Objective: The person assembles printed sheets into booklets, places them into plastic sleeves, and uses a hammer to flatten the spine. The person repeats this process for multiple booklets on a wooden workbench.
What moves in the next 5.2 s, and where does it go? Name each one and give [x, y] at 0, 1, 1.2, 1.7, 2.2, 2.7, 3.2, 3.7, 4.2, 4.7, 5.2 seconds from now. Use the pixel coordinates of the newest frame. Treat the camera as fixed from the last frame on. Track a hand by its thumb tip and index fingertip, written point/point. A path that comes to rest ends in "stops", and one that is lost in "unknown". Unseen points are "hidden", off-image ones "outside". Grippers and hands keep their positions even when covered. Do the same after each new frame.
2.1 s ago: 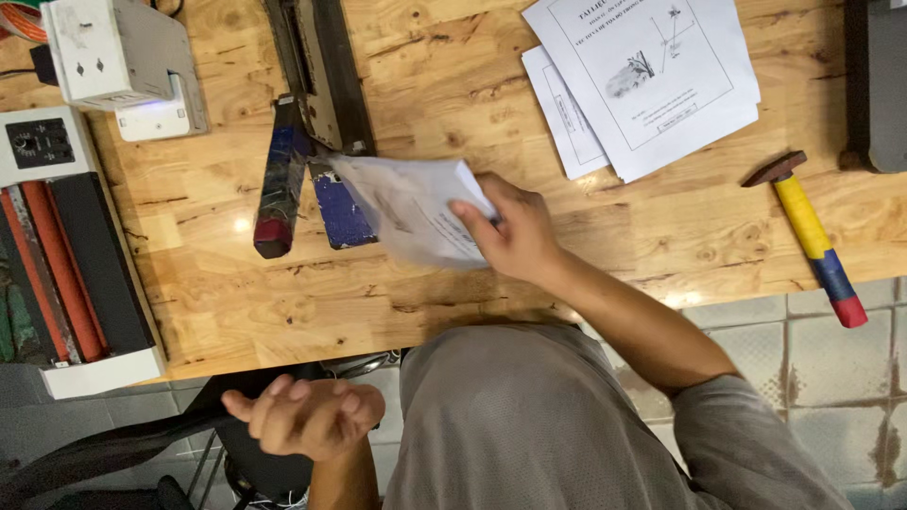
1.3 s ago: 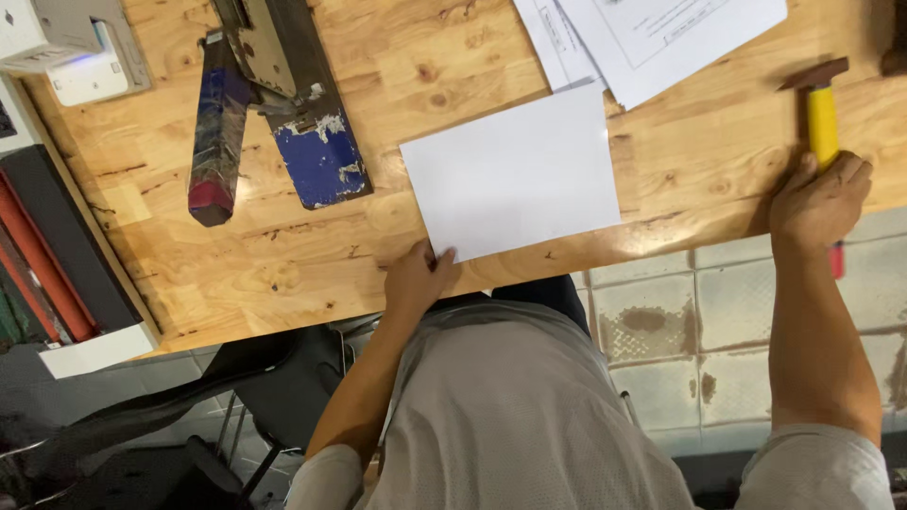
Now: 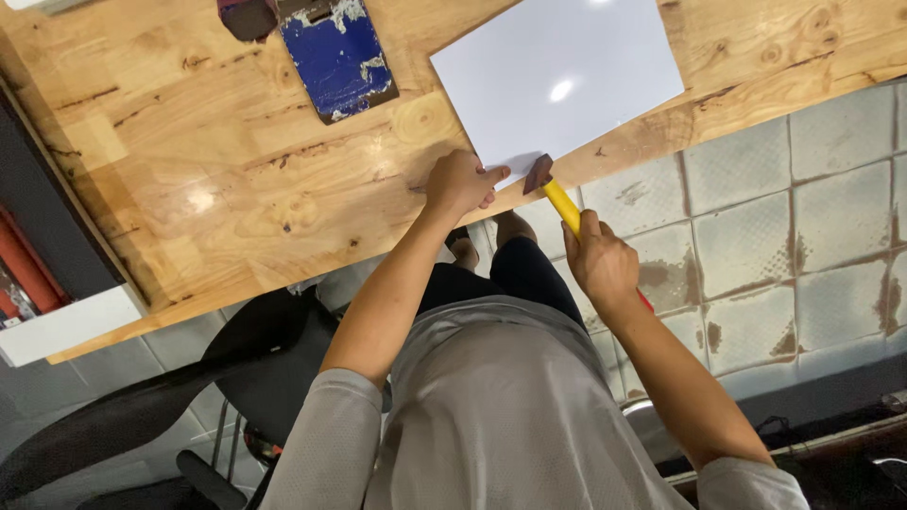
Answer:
hammer with yellow, blue and red handle: [578, 227] [649, 190] [663, 174] [647, 186] [643, 190] [660, 182] [752, 37] [742, 41] stops
white booklet with clear plastic cover: [558, 78] [560, 69] [552, 64] [552, 66] [553, 65] [554, 61] [702, 10] outside outside stops
left hand: [507, 171]/[487, 190] [550, 164]/[525, 140] [599, 149]/[621, 86] [594, 149]/[617, 92] [595, 154]/[589, 91] [558, 164]/[543, 134] [636, 121]/[614, 109] [825, 57]/[825, 35] outside outside outside
right hand: [563, 223]/[585, 223] [631, 185]/[642, 195] [647, 178]/[662, 184] [634, 185]/[651, 190] [632, 187]/[643, 197] [634, 177]/[646, 184] [744, 78]/[793, 26] outside outside outside outside

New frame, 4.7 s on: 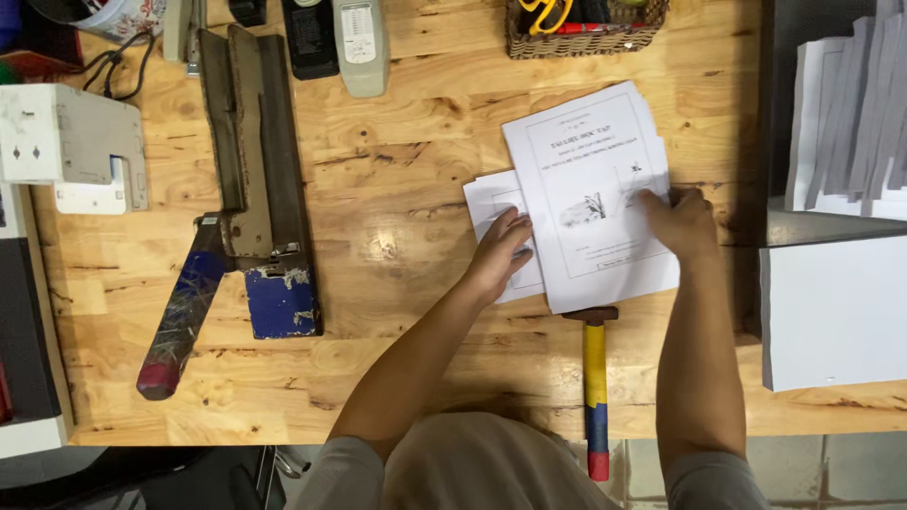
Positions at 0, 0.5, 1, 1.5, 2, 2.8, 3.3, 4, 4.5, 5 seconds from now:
white booklet with printed title page: [592, 198] [580, 197] [406, 344] [423, 271] [423, 272] [434, 269] [438, 270] [432, 275] [359, 357] [494, 319]
left hand: [528, 222]/[515, 209] [528, 234]/[539, 213] [495, 254]/[511, 236] [409, 283]/[399, 259] [407, 277]/[411, 260] [402, 273]/[413, 264] [392, 268]/[420, 267] [415, 287]/[407, 262] [361, 406]/[352, 370] [450, 332]/[433, 307]
right hand: [638, 198]/[675, 201] [629, 211]/[663, 204] [526, 365]/[519, 331] [435, 112]/[462, 35] outside unknown

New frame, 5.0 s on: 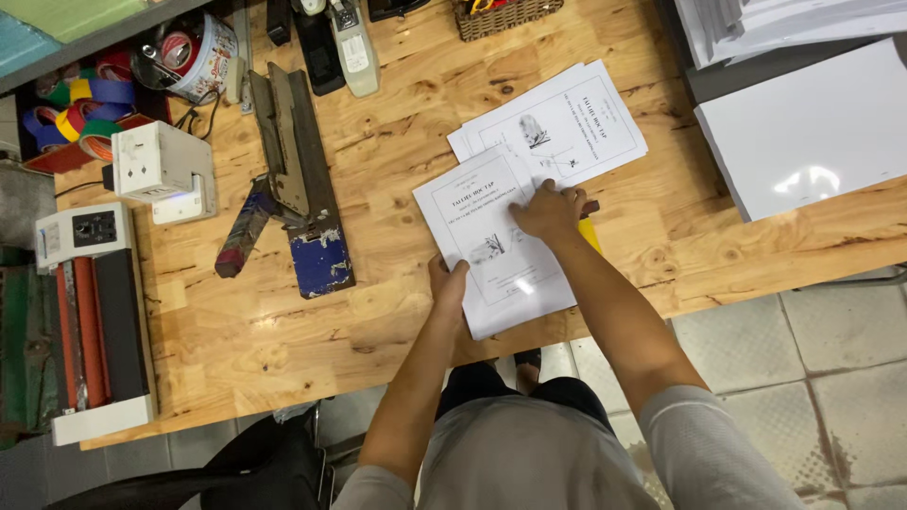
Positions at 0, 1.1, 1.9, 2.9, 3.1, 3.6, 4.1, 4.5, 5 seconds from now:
white booklet with printed title page: [496, 241] [338, 312] [284, 344] [269, 375] [252, 399] [260, 357] [290, 318] [293, 317] [283, 339]
left hand: [463, 264]/[446, 252] [293, 333]/[277, 319] [249, 363]/[234, 351] [298, 393]/[233, 362] [296, 422]/[233, 364] [222, 371]/[192, 361] [250, 353]/[221, 341] [244, 339]/[217, 327] [298, 413]/[233, 364]
right hand: [512, 205]/[550, 193] [377, 326]/[394, 296] [323, 353]/[328, 341] [141, 443]/[93, 383] [210, 386]/[210, 370] [315, 365]/[316, 352] [346, 335]/[355, 309] [348, 316]/[360, 291] [319, 400]/[329, 357]

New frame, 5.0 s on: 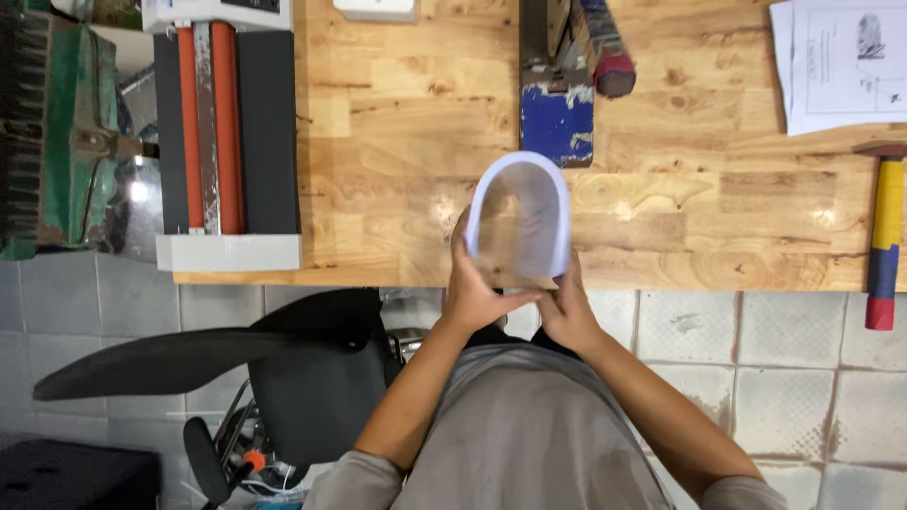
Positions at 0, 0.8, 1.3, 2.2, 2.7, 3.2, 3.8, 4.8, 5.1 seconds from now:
white booklet with printed title page: [520, 205] [505, 233] [555, 203] [527, 218] [548, 192] [542, 185] [534, 184] stops
left hand: [533, 297]/[463, 220] [537, 279]/[457, 206] [489, 222]/[481, 205] [602, 226]/[620, 214] [455, 190]/[450, 180] [463, 198]/[455, 177] [453, 199]/[447, 180] stops
right hand: [541, 287]/[561, 241] [508, 215]/[463, 149] [597, 221]/[603, 216] [563, 230]/[569, 205] [647, 213]/[652, 196] [631, 206]/[661, 171] [631, 199]/[660, 166] [629, 206]/[633, 187] [630, 209]/[634, 191]

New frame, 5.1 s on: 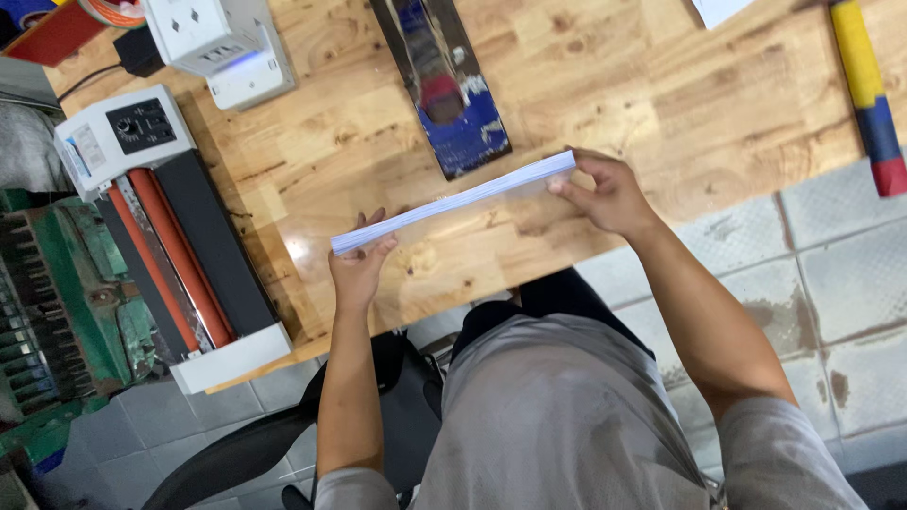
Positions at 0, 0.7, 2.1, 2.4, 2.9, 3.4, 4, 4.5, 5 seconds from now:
hammer with yellow, blue and red handle: [864, 85] [864, 85] [864, 85] [864, 85] [864, 85] [864, 85] [864, 85] [872, 62] [712, 246]
white booklet with printed title page: [453, 203] [445, 149] [450, 143] [479, 130] [512, 108] [507, 109] [622, 121] [620, 135] [599, 143]
heavy-duty stapler with blue base: [442, 82] [442, 82] [442, 82] [442, 82] [442, 82] [423, 56] [438, 73] stops
left hand: [394, 237]/[384, 223] [387, 169]/[388, 170] [391, 163]/[396, 162] [419, 153]/[414, 158] [408, 88]/[373, 83] [533, 112]/[519, 116] [551, 242]/[544, 237] [633, 201]/[650, 177] [617, 196]/[676, 151]
right hand: [553, 189]/[550, 170] [518, 95]/[521, 99] [535, 70]/[544, 53] [541, 77]/[538, 73] [562, 50]/[561, 50] [556, 51]/[555, 40] [715, 154]/[703, 137] [855, 73]/[885, 61] [697, 249]/[717, 247]

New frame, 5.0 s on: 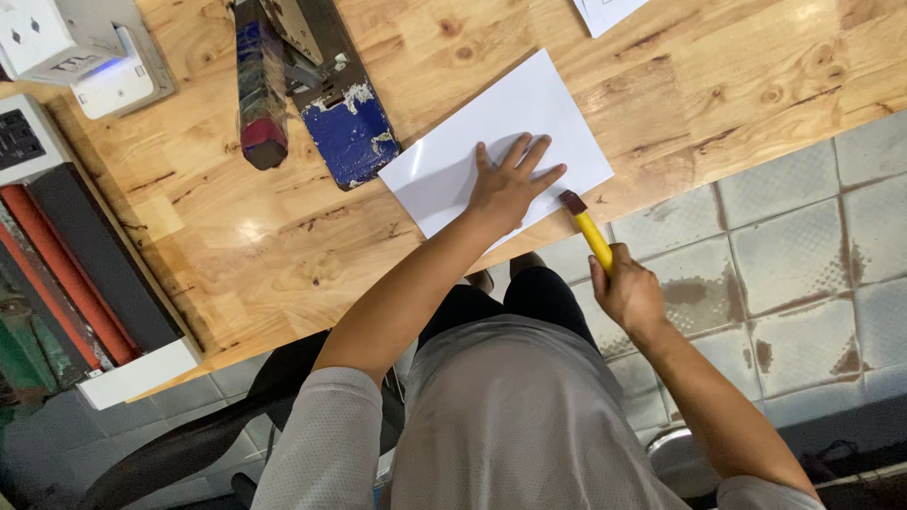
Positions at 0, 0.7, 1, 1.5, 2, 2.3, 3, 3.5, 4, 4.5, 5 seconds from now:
hammer with yellow, blue and red handle: [605, 258] [590, 265] [599, 269] [580, 270] [569, 274] [568, 277] [598, 307] [567, 273] [747, 134] [760, 101] [772, 70]
white booklet with printed title page: [496, 156] [499, 161] [497, 166] [500, 166] [525, 151] [526, 157] [526, 154] [524, 155] [537, 191] outside outside
left hand: [516, 209]/[567, 167] [515, 230]/[565, 171] [520, 218]/[531, 157] [462, 260]/[445, 267] [490, 247]/[476, 258] [488, 248]/[478, 258] [490, 248]/[480, 258] [498, 247]/[477, 252] [537, 260]/[559, 234] outside [758, 108]/[758, 63]
right hand: [590, 262]/[609, 259] [573, 267]/[596, 270] [585, 269]/[595, 274] [572, 270]/[587, 275] [552, 277]/[570, 284] [552, 277]/[572, 282] [562, 291]/[576, 280] [557, 276]/[575, 279] [731, 143]/[765, 128] outside outside

